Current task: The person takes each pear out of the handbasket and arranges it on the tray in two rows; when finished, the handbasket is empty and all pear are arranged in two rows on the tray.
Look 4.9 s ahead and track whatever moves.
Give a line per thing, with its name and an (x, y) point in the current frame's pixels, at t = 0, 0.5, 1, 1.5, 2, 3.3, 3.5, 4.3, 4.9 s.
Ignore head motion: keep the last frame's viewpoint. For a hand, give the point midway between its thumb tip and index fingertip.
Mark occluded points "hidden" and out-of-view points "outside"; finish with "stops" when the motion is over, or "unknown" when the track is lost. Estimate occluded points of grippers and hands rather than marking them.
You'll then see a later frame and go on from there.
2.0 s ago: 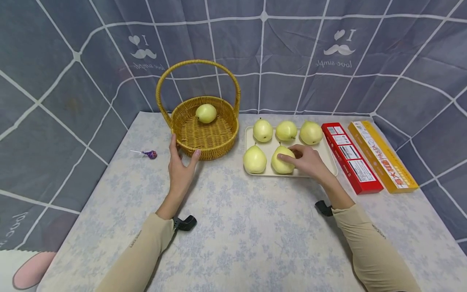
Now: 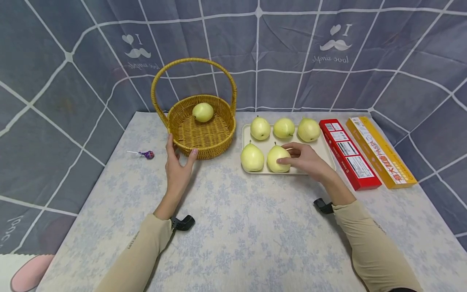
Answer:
pale yellow-green pear: (203, 112) (203, 112) (203, 112) (203, 112) (203, 112) (201, 112) (200, 112) (196, 119) (199, 114)
right hand: (278, 154) (283, 153) (283, 133) (241, 124) (213, 115) (196, 103) (192, 106) (190, 117) (194, 112)

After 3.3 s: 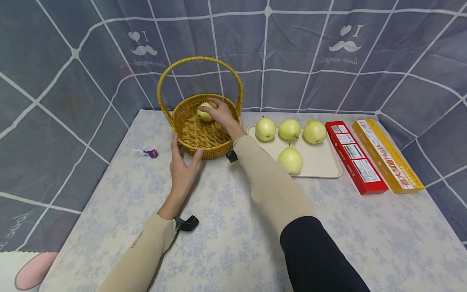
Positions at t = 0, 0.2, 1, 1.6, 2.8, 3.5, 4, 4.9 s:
pale yellow-green pear: (207, 111) (205, 111) (201, 118) (204, 113) (245, 122) (294, 133) (316, 147) (321, 155)
right hand: (201, 102) (197, 105) (195, 116) (200, 111) (240, 120) (289, 131) (312, 144) (319, 154)

